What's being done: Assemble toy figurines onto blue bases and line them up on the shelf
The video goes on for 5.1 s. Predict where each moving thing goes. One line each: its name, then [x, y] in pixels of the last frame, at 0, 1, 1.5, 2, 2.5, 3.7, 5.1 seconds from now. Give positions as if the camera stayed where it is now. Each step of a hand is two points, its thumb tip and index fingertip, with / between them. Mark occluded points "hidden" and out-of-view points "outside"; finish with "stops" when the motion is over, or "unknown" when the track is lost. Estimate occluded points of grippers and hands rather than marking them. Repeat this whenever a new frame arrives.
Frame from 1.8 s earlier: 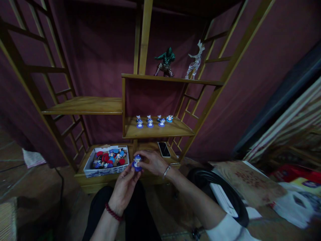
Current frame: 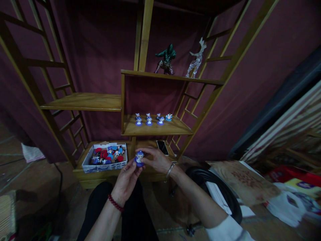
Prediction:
purple-hatted figurine on blue base: [139, 159] [152, 151] [154, 151] [153, 151] [151, 149] [140, 128] [136, 124]
left hand: [137, 163]/[138, 159] [153, 156]/[152, 152] [154, 155]/[154, 152] [154, 156]/[153, 153] [151, 153]/[149, 148] [141, 134]/[140, 129] [137, 128]/[135, 125]
right hand: [141, 160]/[136, 151] [152, 153]/[151, 147] [153, 152]/[152, 149] [153, 153]/[152, 149] [151, 150]/[149, 145] [139, 130]/[139, 127] [138, 126]/[137, 123]

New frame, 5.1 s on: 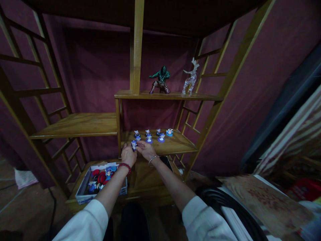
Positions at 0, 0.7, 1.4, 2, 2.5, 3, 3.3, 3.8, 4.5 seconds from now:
left hand: [135, 149]/[133, 146] [134, 147]/[128, 140] [132, 145]/[127, 139] stops
right hand: [136, 148]/[135, 143] [148, 144]/[148, 142] [139, 144]/[142, 139] [137, 144]/[141, 143] [139, 144]/[143, 143] [140, 143]/[144, 143] [140, 144]/[143, 143] [147, 142]/[149, 142] [146, 142]/[152, 142]

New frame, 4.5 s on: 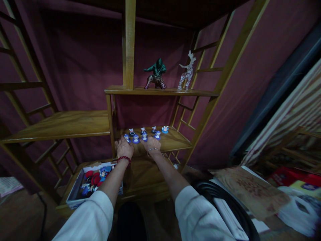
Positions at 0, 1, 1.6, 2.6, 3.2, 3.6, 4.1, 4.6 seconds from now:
right hand: [142, 140]/[148, 140] [144, 139]/[148, 140] [146, 140]/[151, 136] [147, 139]/[152, 136] [135, 143]/[141, 139] stops

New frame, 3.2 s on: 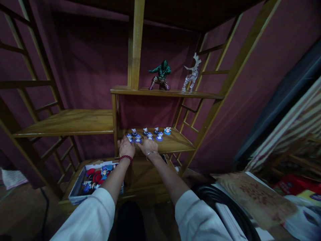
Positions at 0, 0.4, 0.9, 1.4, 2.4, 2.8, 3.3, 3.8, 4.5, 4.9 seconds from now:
left hand: [132, 142]/[125, 135] [131, 143]/[125, 135] [132, 142]/[125, 135] [132, 143]/[124, 135] [131, 145]/[123, 136] [137, 151]/[138, 145] [138, 147]/[139, 146] stops

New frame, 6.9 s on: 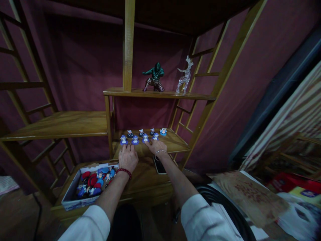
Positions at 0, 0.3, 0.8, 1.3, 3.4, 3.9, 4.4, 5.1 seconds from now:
small figurine on red base: hidden hidden hidden hidden [99, 190] [100, 185] [88, 186] [82, 178]
right hand: [145, 142]/[151, 144] [146, 142]/[151, 143] [142, 142]/[149, 143] [143, 141]/[148, 142] [105, 183]/[105, 182] [98, 186]/[97, 185] unknown

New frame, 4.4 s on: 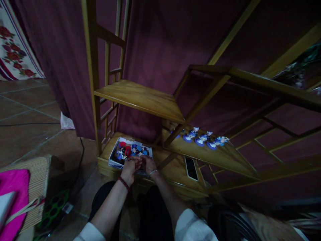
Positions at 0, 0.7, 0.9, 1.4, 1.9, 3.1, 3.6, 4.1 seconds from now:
small figurine on red base: [136, 161] [127, 149] [127, 149] [125, 148] hidden [128, 153] stops
left hand: [139, 161]/[140, 159] [126, 149]/[129, 148] [125, 148]/[129, 147] [124, 148]/[128, 148] unknown

